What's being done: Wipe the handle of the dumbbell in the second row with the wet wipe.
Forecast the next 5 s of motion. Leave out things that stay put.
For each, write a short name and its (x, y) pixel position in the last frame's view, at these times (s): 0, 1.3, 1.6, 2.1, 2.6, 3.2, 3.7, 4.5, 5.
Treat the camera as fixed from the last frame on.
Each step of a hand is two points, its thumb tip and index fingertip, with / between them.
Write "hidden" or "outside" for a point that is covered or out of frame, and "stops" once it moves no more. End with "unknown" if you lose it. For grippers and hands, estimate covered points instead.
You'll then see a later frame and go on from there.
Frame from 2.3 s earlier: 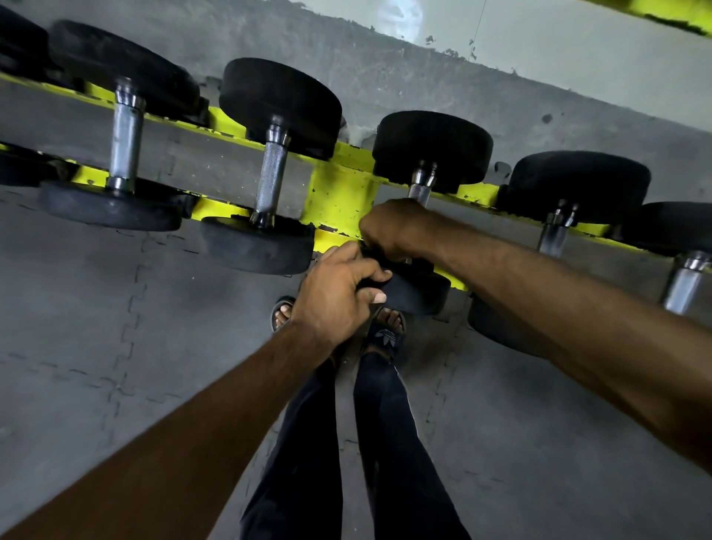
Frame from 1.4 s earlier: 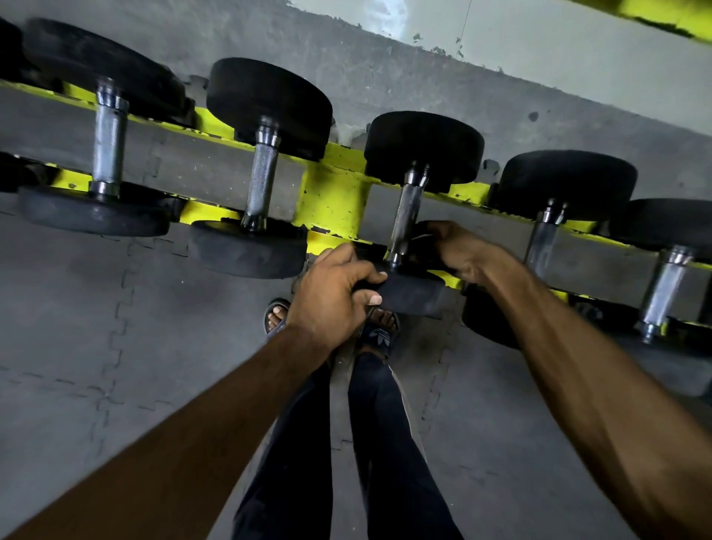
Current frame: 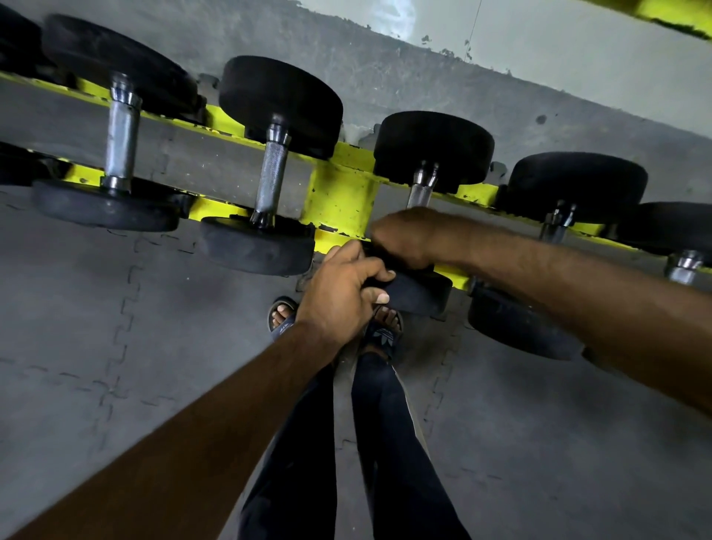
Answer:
small white wet wipe: hidden (427, 191) (411, 194) (385, 200) (407, 208) (431, 218) (424, 220) (404, 239) (403, 243)
right hand: (397, 252)/(398, 253) (431, 193)/(424, 187) (402, 190)/(401, 173) (398, 221)/(399, 217) (426, 244)/(421, 236) (428, 231)/(423, 213) (428, 224)/(424, 211) (413, 245)/(405, 232) (386, 243)/(390, 238)

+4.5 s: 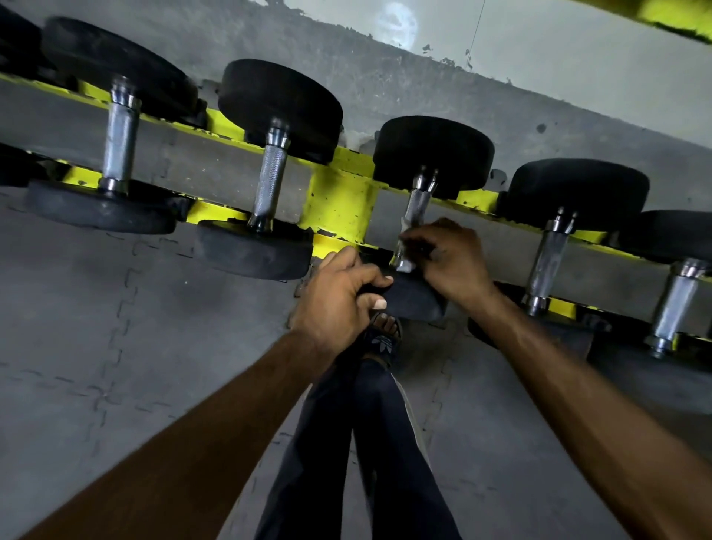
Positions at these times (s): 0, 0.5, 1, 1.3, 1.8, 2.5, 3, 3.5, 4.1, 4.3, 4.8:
small white wet wipe: (403, 245) (402, 249) (401, 253) (400, 256) (524, 282) (606, 303) (575, 250) (536, 284) (528, 286) (526, 287) (519, 289)
left hand: (380, 296)/(386, 282) (379, 296)/(384, 281) (380, 296)/(385, 281) (387, 300)/(387, 280) (506, 289)/(507, 274) (588, 303)/(581, 292) (555, 341)/(547, 318) (554, 338)/(547, 324) stops
right hand: (413, 250)/(405, 237) (385, 248)/(389, 243) (400, 249)/(397, 243) (403, 253)/(410, 259) (511, 295)/(540, 276) (616, 313)/(611, 281) (572, 254)/(578, 249) (542, 286)/(536, 282) (515, 285)/(510, 280) (526, 292)/(523, 289) (535, 294)/(538, 295)

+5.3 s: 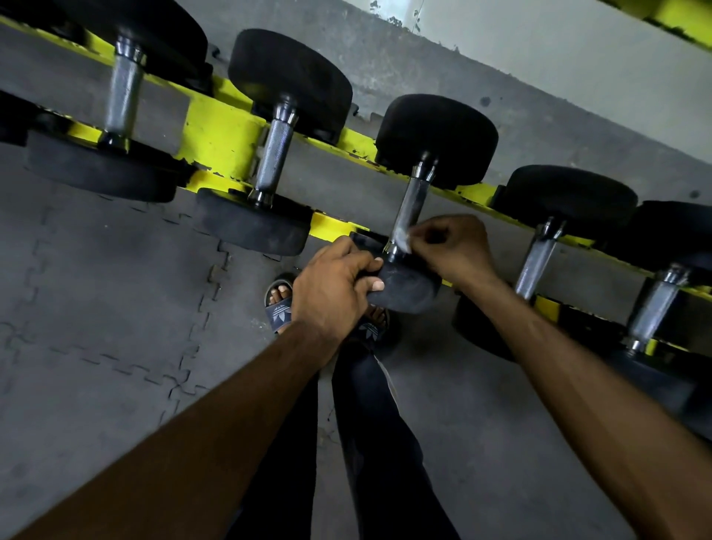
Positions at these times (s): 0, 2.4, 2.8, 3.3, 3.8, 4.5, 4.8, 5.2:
small white wet wipe: (402, 239) hidden (411, 164) (399, 196) (387, 228) (392, 221) (395, 218) (398, 214)
right hand: (410, 238)/(410, 233) (435, 184)/(431, 185) (418, 183)/(412, 162) (413, 196)/(409, 193) (401, 226)/(398, 225) (417, 225)/(416, 218) (426, 201)/(425, 186) (402, 222)/(397, 217)

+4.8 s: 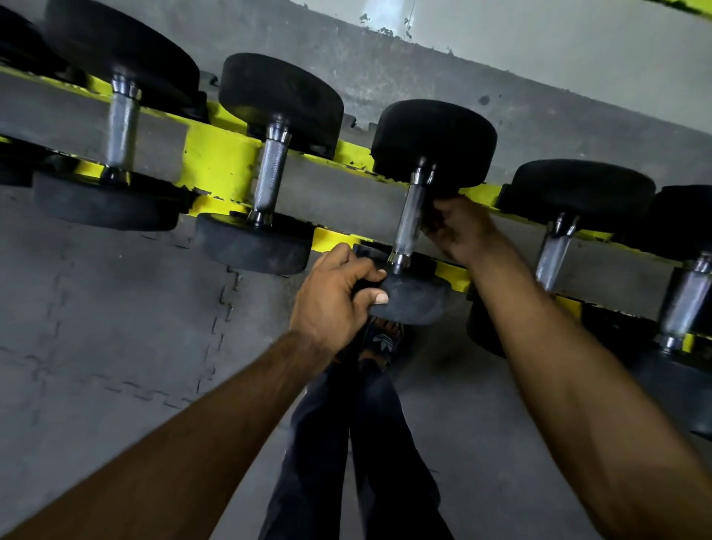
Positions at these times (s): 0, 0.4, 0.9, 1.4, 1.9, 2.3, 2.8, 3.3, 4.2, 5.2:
small white wet wipe: (396, 227) (399, 223) (383, 244) (431, 206) (418, 235) (407, 257) (406, 220) (405, 187) (386, 256) (380, 264)
right hand: (428, 207)/(425, 191) (404, 231)/(398, 226) (387, 233)/(384, 228) (427, 199)/(431, 200) (399, 205)/(395, 209) (404, 262)/(401, 258) (413, 259)/(403, 254) (430, 199)/(417, 190) (398, 255)/(385, 248) (390, 254)/(378, 249)

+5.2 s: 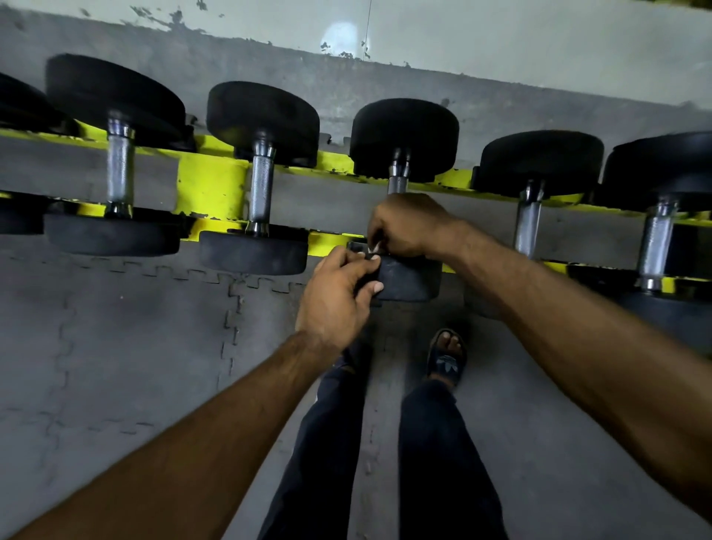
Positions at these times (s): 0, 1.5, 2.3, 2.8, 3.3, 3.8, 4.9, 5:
small white wet wipe: (373, 253) (539, 266) (534, 271) (530, 257) (523, 270) hidden (535, 255) (534, 261)
left hand: (378, 281)/(375, 258) (532, 305)/(530, 288) (530, 306)/(528, 293) (526, 307)/(523, 289) (527, 309)/(537, 296) (529, 314)/(533, 300) (522, 308)/(539, 297) (517, 305)/(540, 298)
right hand: (380, 241)/(369, 239) (536, 273)/(534, 265) (534, 276)/(536, 268) (534, 261)/(533, 253) (532, 269)/(523, 263) (528, 254)/(520, 244) (539, 262)/(545, 257) (537, 265)/(542, 258)

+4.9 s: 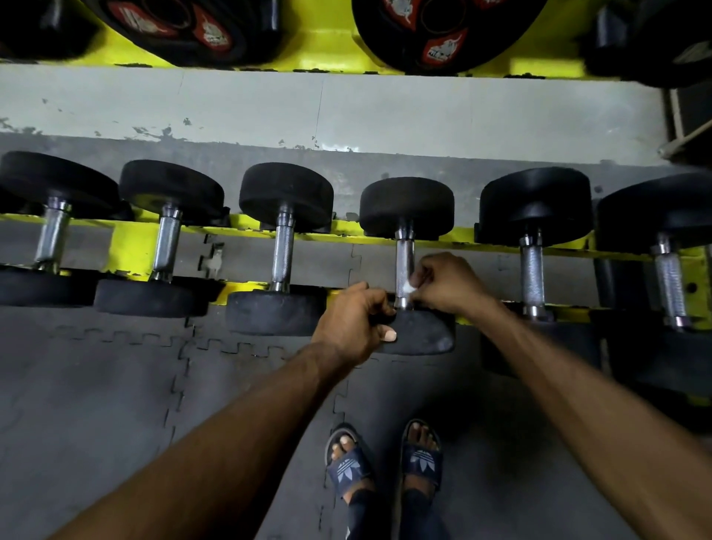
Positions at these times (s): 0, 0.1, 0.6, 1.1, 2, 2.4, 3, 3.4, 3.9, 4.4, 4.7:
small white wet wipe: (408, 287) (411, 293) (417, 286) (417, 283) hidden hidden hidden (413, 270) (418, 280) (419, 305) (397, 290)
right hand: (414, 294)/(416, 288) (416, 298)/(416, 289) (423, 288)/(414, 282) (414, 281)/(416, 275) (399, 270)/(395, 271) (387, 264)/(380, 266) (393, 284)/(389, 282) (413, 273)/(411, 261) (422, 298)/(418, 279) (419, 306)/(414, 298) (398, 290)/(397, 287)

